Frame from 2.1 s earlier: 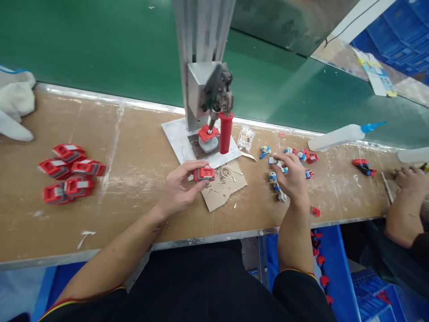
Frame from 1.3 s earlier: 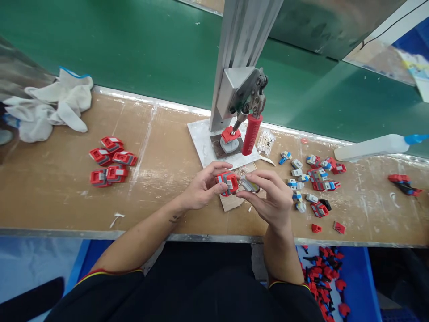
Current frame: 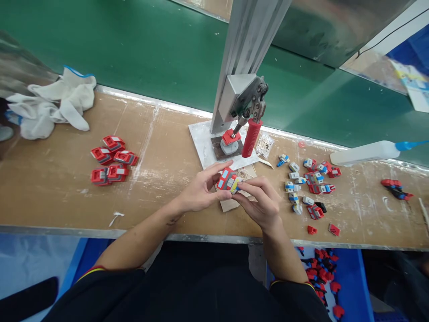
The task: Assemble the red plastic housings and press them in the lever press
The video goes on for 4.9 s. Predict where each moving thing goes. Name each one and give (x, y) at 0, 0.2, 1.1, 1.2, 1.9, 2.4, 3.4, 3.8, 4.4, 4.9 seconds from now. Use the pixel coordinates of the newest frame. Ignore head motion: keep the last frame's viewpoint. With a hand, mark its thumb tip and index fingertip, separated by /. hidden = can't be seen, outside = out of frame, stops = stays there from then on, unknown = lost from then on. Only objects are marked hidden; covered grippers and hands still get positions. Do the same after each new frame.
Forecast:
red plastic housing: (226, 179) (223, 173) (235, 193) (232, 190) (220, 152) (216, 147) (220, 147) (222, 137) (228, 142) (220, 166)
grey and blue plastic insert: (235, 185) (230, 183) (237, 207) (234, 202) (219, 159) (216, 155) (212, 146) (216, 132) (228, 135) (221, 151)
red housing with grey and blue insert: (231, 137) (231, 137) (231, 137) (231, 137) (231, 137) (231, 137) (375, 203) (381, 206) (400, 214) (400, 214)
red-handled press lever: (251, 138) (251, 138) (251, 138) (251, 138) (365, 89) outside outside outside outside outside
left hand: (234, 198)/(236, 168) (233, 193)/(228, 168) (241, 222)/(237, 181) (235, 218)/(233, 178) (223, 165)/(220, 156) (223, 160)/(224, 150) (225, 151)/(220, 145) (228, 141)/(223, 136) (235, 137)/(232, 132) (234, 152)/(229, 158)
right hand: (231, 192)/(231, 185) (234, 194)/(232, 186) (262, 183)/(237, 187) (265, 183)/(242, 181) unknown

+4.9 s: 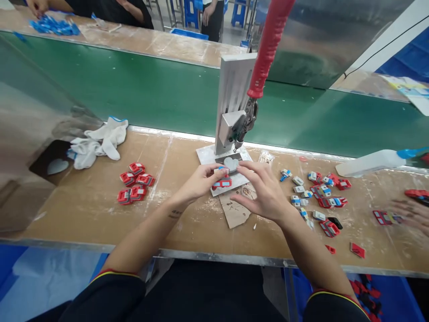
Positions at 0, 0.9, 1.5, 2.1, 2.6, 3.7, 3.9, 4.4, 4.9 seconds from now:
red plastic housing: (222, 182) (215, 165) (228, 155) (231, 156) stops
red-handled press lever: (269, 46) (269, 46) (270, 48) (271, 161) (269, 159) (247, 155) (245, 151) (246, 157) (246, 157)
left hand: (231, 169)/(230, 175) (224, 168)/(221, 155) (232, 159)/(231, 149) (233, 160)/(233, 152) (233, 169)/(231, 149) (233, 162)/(232, 150) (232, 162)/(232, 149) (177, 162)/(174, 149) (146, 172)/(147, 173)
right hand: (233, 193)/(234, 168) (256, 163)/(270, 145) (259, 22)/(260, 13) (264, 171)/(275, 170) (269, 168)/(268, 169) (242, 157)/(243, 141) (237, 152)/(238, 140) (311, 166)/(298, 165) (249, 195)/(247, 198)

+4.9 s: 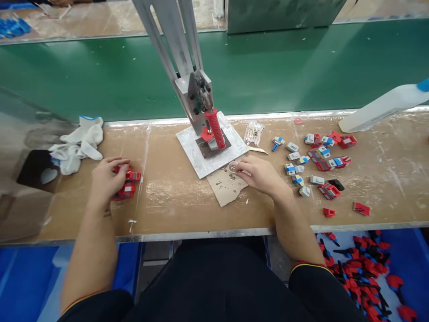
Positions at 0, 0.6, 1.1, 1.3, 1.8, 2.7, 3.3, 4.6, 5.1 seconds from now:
red plastic housing: (121, 168) (181, 160) (208, 172) (203, 176) (199, 184) stops
thin wooden stick: hidden hidden (242, 161) (237, 166) (213, 177) (208, 181) (236, 167) (212, 188) (215, 185)
left hand: (128, 165)/(130, 166) (184, 158)/(187, 150) (219, 181)/(212, 167) (215, 178)/(205, 172) (206, 168)/(211, 180) stops
right hand: (236, 171)/(235, 174) (235, 165)/(236, 170) (250, 159)/(259, 162) (245, 163)/(254, 166) (220, 173)/(231, 178) (215, 179)/(221, 183) (238, 165)/(241, 169) (215, 187)/(221, 189) (219, 185)/(226, 188)

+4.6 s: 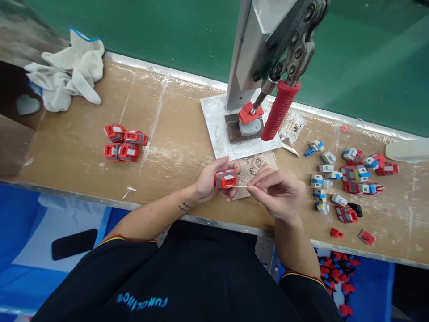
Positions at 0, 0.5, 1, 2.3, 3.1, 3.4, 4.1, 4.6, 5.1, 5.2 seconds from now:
red plastic housing: (226, 180) (225, 179) (224, 175) (202, 155) (204, 153) (202, 155) (209, 161) (211, 173) (216, 167) (218, 171)
grey and blue plastic insert: hidden hidden hidden hidden hidden hidden (330, 179) (285, 167) (247, 173) (246, 174)
thin wooden stick: (241, 186) (247, 184) (257, 167) (278, 177) (263, 162) hidden hidden hidden hidden hidden
left hand: (235, 155)/(236, 176) (234, 154)/(235, 175) (239, 159)/(233, 167) (211, 136)/(209, 148) (208, 133)/(210, 146) (203, 131)/(212, 147) (201, 128)/(218, 152) (184, 144)/(224, 163) (192, 157)/(225, 162) (199, 170)/(226, 162)
right hand: (245, 185)/(255, 193) (252, 186)/(262, 193) (258, 168)/(262, 171) (288, 182)/(280, 185) (274, 166)/(268, 168) (351, 174)/(340, 178) (322, 193)/(331, 173) (289, 184)/(292, 160) (243, 179)/(243, 170) (245, 173)/(243, 176)

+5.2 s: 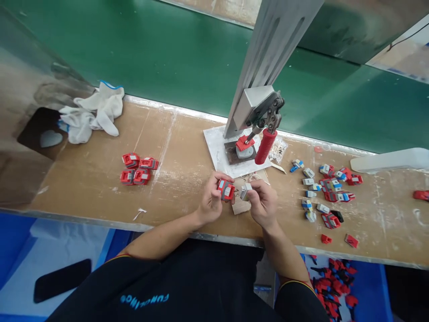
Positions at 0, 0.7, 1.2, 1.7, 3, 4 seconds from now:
red plastic housing: (245, 143) (245, 143) (245, 143) (245, 143) (245, 143) (329, 169)
grey and blue plastic insert: hidden hidden hidden (251, 226) hidden (353, 198)
red plastic housing: (225, 190) (227, 202) (227, 201) (247, 201) (232, 154) (235, 154)
grey and blue plastic insert: (246, 191) (238, 200) (235, 208) (249, 215) (234, 162) (234, 163)
red-handled press lever: (265, 147) (265, 147) (265, 147) (265, 147) outside outside
left hand: (213, 190)/(229, 182) (226, 221)/(232, 192) (211, 219)/(229, 189) (249, 228)/(246, 195) (236, 165)/(234, 153) (237, 167)/(240, 150)
right hand: (246, 190)/(243, 193) (235, 198)/(242, 206) (235, 224)/(227, 185) (279, 217)/(245, 193) unknown

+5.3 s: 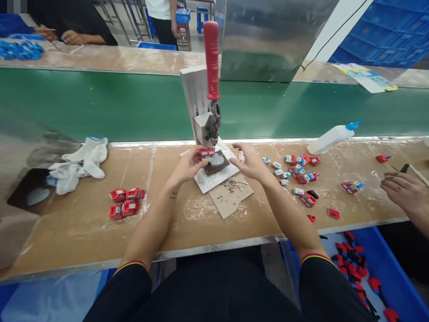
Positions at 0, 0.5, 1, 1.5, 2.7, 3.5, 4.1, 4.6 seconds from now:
red plastic housing: (135, 194) (135, 194) (135, 194) (135, 194) (135, 194) (177, 188) (214, 182) (220, 188)
red-handled press lever: (212, 60) (212, 60) (212, 60) (210, 64) (225, 149) (222, 151) stops
right hand: (230, 161)/(229, 149) (219, 167)/(216, 145) (227, 163)/(219, 148) (198, 23)/(193, 27) (211, 152)/(216, 154) (236, 185)/(234, 187) (236, 180)/(236, 184) (232, 182)/(234, 183)

